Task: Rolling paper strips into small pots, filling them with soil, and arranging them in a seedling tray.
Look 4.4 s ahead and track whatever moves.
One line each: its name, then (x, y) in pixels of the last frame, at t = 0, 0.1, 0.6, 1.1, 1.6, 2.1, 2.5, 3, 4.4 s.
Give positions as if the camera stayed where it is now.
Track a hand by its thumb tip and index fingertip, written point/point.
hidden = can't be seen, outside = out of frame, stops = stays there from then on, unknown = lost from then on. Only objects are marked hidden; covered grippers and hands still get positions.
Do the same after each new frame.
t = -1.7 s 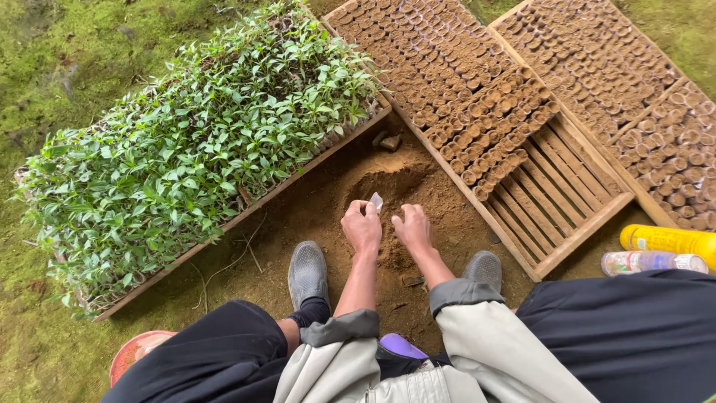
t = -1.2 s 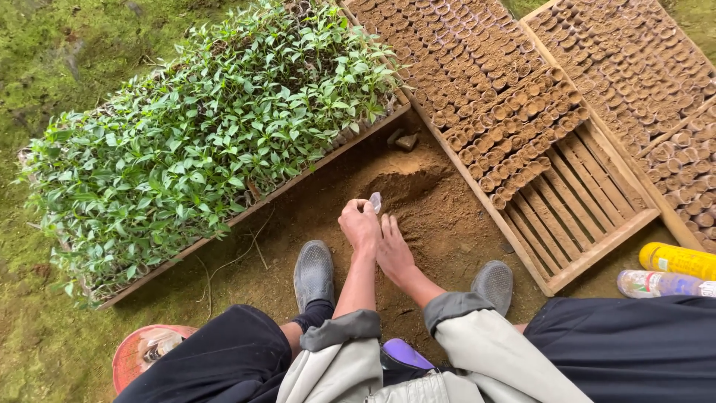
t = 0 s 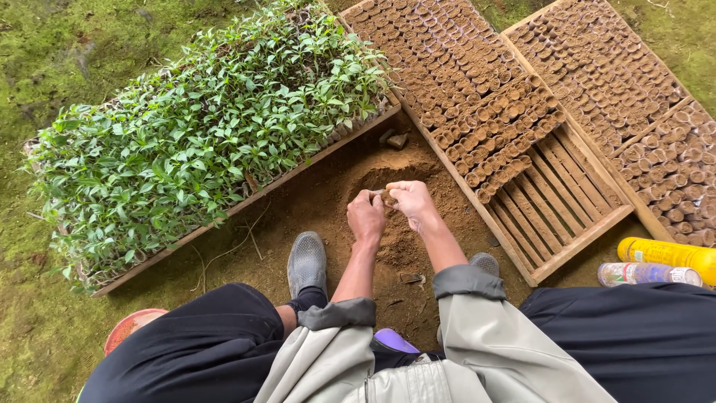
small paper pot: (379, 196) (380, 196) (386, 202) (390, 192) (374, 193) (370, 188) (367, 186) (374, 181) (375, 194)
left hand: (380, 199)/(381, 200) (382, 199)/(383, 200) (384, 201)/(386, 200) (374, 198)/(377, 189) (366, 191)/(369, 188) (360, 187)/(365, 183) (357, 184)/(362, 179) (358, 175)/(364, 172) (368, 196)/(374, 194)
right hand: (391, 193)/(387, 183) (391, 193)/(387, 183) (399, 205)/(388, 199) (391, 195)/(394, 195) (411, 189)/(416, 186) (373, 218)/(395, 198) (379, 218)/(375, 205) (390, 180)/(389, 176) (375, 205)/(371, 203)

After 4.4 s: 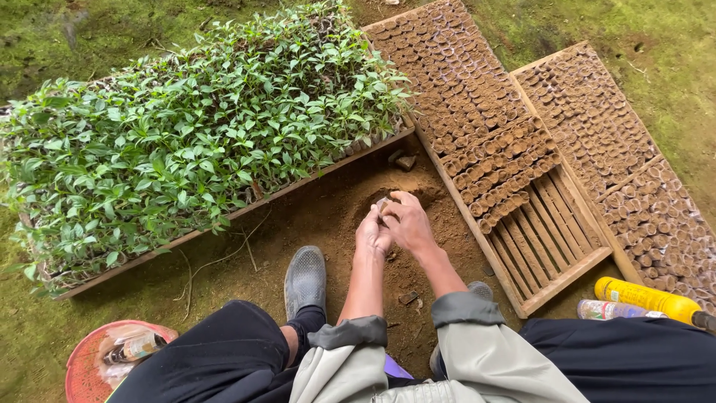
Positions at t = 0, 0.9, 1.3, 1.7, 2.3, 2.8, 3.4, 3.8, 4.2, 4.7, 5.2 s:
small paper pot: (384, 206) (361, 199) (366, 196) (382, 198) (389, 201) (386, 204) (365, 198) (360, 195) (360, 194) (373, 189) (384, 195)
left hand: (372, 206)/(379, 204) (348, 198)/(358, 197) (350, 191)/(358, 187) (368, 193)/(373, 187) (374, 200)/(380, 192) (372, 204)/(379, 197) (354, 198)/(361, 191) (346, 196)/(351, 186) (345, 195)/(354, 186) (358, 185)/(365, 178) (371, 189)/(376, 183)
right hand: (386, 218)/(382, 216) (359, 242)/(370, 218) (393, 223)/(392, 215) (401, 190)/(397, 182) (404, 198)/(400, 190) (408, 204)/(394, 195) (387, 226)/(402, 217) (356, 230)/(372, 209) (376, 240)/(372, 246) (395, 181)/(391, 175) (396, 192)/(393, 183)

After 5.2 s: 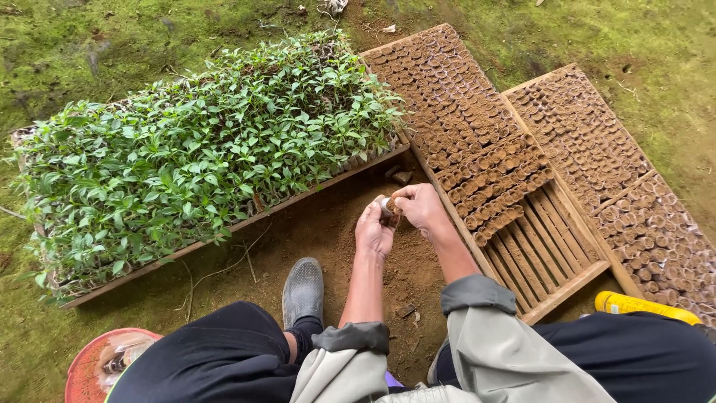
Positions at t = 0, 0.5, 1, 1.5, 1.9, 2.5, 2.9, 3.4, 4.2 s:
small paper pot: (386, 206) (387, 207) (366, 212) (364, 210) (383, 213) (393, 217) (401, 215) (443, 228) (548, 205)
left hand: (374, 201)/(379, 195) (377, 204)/(385, 199) (352, 213)/(361, 211) (350, 211)/(360, 207) (365, 209)/(371, 202) (378, 211)/(384, 204) (384, 210)/(393, 205) (422, 219)/(431, 220) (435, 276)/(420, 238)
right hand: (398, 202)/(395, 195) (387, 210)/(393, 201) (371, 253)/(379, 237) (384, 272)/(382, 274) (396, 211)/(393, 204) (390, 210)/(398, 203) (397, 214)/(404, 208) (443, 226)/(445, 222) (533, 214)/(529, 209)

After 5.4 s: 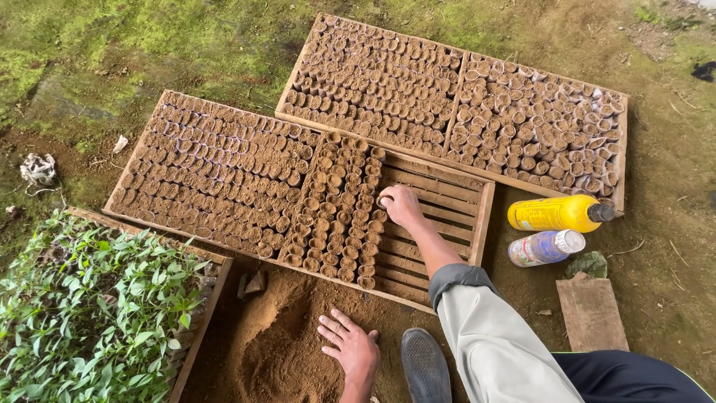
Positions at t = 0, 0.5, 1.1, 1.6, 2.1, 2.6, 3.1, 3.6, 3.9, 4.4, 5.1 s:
small paper pot: (243, 285) (243, 285) (243, 285) (253, 274) (256, 303) (278, 348) (290, 363) (278, 381) (284, 376) (284, 366) (287, 371)
left hand: (372, 333)/(332, 311) (365, 339)/(324, 316) (268, 338)/(283, 345) (255, 367)/(259, 360) (259, 349)/(257, 343) (281, 336)/(283, 333) (280, 349)/(286, 349) (269, 358)/(290, 357) (286, 349)/(282, 350) (282, 360)/(270, 360) (280, 367)/(261, 362)
right hand: (386, 200)/(380, 199) (387, 209)/(386, 198) (274, 292)/(280, 291) (257, 273)/(262, 272) (261, 293)/(261, 293) (276, 326)/(275, 325) (285, 343)/(285, 339) (282, 373)/(274, 363) (288, 378)/(277, 360) (298, 344)/(293, 334) (301, 354)/(301, 344)

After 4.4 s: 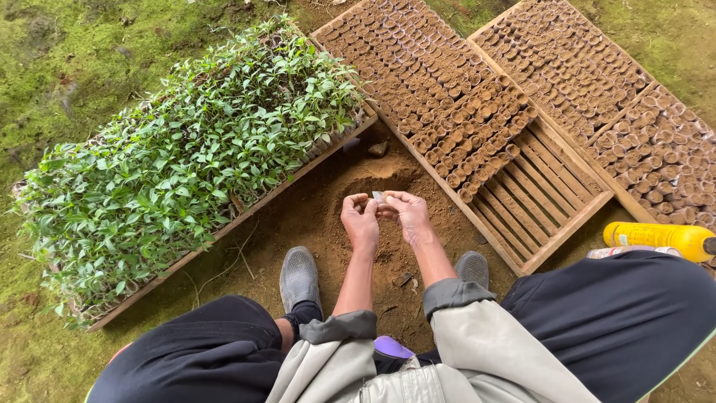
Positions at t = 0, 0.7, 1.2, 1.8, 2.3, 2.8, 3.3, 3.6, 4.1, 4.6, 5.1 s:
small paper pot: (377, 198) (374, 205) (374, 210) (370, 200) (349, 204) (313, 195) (310, 190) (322, 191) (344, 196) (348, 208) (344, 209)
left hand: (371, 200)/(362, 195) (366, 204)/(355, 193) (364, 203)/(362, 196) (370, 205)/(367, 201) (350, 212)/(351, 210) (316, 208)/(317, 206) (315, 207)/(314, 206) (326, 206)/(327, 204) (346, 210)/(348, 207) (349, 219)/(353, 216) (352, 217)/(354, 214)
right hand: (387, 196)/(385, 190) (380, 209)/(383, 203) (378, 206)/(376, 204) (371, 201)/(372, 201) (368, 203)/(368, 203) (359, 231)/(386, 216) (336, 229)/(332, 214) (350, 218)/(350, 212) (353, 207)/(352, 206) (357, 201)/(356, 201) (360, 205)/(357, 200)

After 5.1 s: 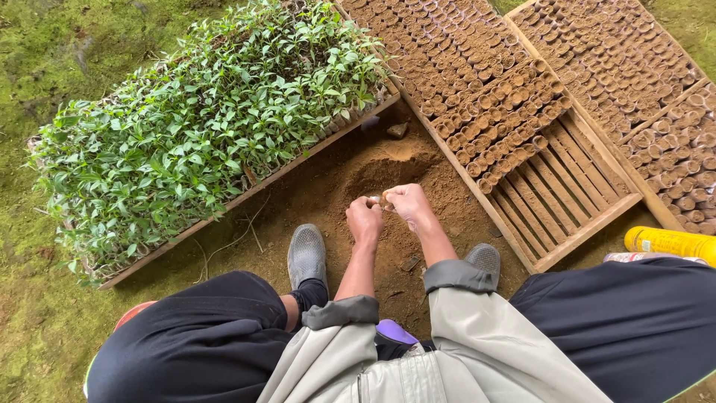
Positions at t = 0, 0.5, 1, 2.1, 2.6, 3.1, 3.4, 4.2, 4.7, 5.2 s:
small paper pot: (375, 201) (382, 203) (378, 204) (360, 195) (367, 189) (377, 190) stops
left hand: (379, 208)/(382, 205) (377, 206)/(379, 203) (368, 200)/(378, 205) (348, 193)/(355, 190) (354, 186)/(361, 181) (364, 186)/(370, 182) (366, 187)/(373, 183) (369, 189)/(375, 185) (367, 190)/(373, 186) (375, 191)/(377, 186)
right hand: (389, 197)/(386, 191) (391, 210)/(382, 203) (385, 206)/(383, 205) (374, 236)/(370, 217) (388, 192)/(388, 187) (388, 184)/(381, 175) (387, 194)/(379, 183) (390, 190)/(383, 184) (392, 190)/(387, 192) (382, 198)/(386, 201)

